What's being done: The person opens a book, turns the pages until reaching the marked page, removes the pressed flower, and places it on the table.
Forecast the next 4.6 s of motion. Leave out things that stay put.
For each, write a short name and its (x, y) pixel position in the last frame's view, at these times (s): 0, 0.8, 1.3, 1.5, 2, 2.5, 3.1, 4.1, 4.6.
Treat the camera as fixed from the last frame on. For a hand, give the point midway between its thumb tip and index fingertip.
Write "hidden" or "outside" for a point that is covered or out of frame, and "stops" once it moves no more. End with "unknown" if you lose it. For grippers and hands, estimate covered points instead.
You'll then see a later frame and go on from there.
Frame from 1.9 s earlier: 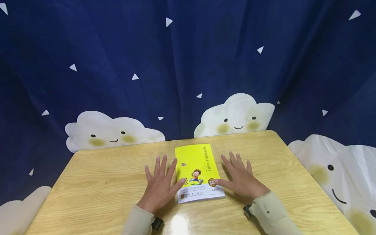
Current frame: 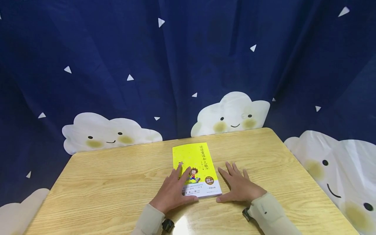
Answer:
yellow children's book: (196, 170) (195, 169) (190, 170) (189, 172) (175, 172) (172, 173) (174, 173) (183, 169) (185, 168)
left hand: (196, 183) (193, 181) (174, 172) (158, 167) (127, 164) (139, 172) (154, 185) (165, 181) (167, 179)

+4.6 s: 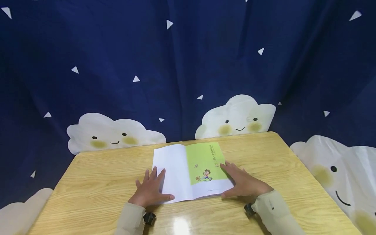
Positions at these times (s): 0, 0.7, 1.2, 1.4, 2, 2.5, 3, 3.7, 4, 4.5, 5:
right hand: (223, 178) (225, 177) (225, 174) (225, 173) (218, 172) (210, 174) (201, 183) (191, 189) (187, 191) (183, 195) (181, 198)

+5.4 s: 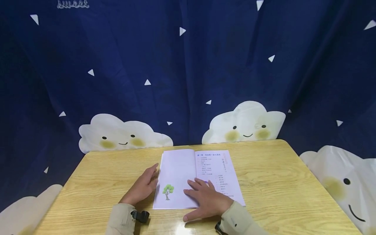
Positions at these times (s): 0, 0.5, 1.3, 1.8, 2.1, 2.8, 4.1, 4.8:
left hand: (160, 171) (177, 183) (183, 189) unknown
right hand: (185, 204) (185, 203) (185, 203) (190, 196) (201, 188) (218, 182) unknown

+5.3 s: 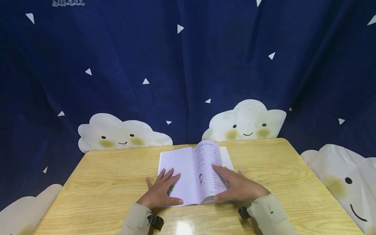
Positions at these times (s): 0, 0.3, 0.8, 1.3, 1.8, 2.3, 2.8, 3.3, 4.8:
right hand: (215, 180) (213, 177) (214, 172) (227, 161) (227, 163) (228, 155) (215, 162) (198, 178) (188, 189)

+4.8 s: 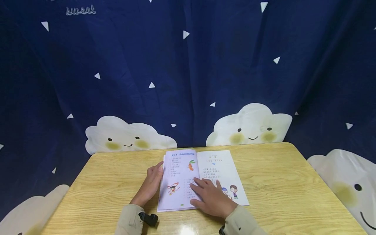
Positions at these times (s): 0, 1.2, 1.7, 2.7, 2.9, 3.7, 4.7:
left hand: (164, 164) (186, 187) stops
right hand: (192, 192) (190, 193) (191, 190) (225, 190) (229, 191) stops

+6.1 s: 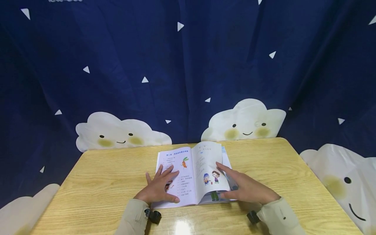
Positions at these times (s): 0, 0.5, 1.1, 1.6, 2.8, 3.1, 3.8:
right hand: (220, 179) (223, 171) (215, 169) (200, 174) (184, 178) (180, 181) (178, 186)

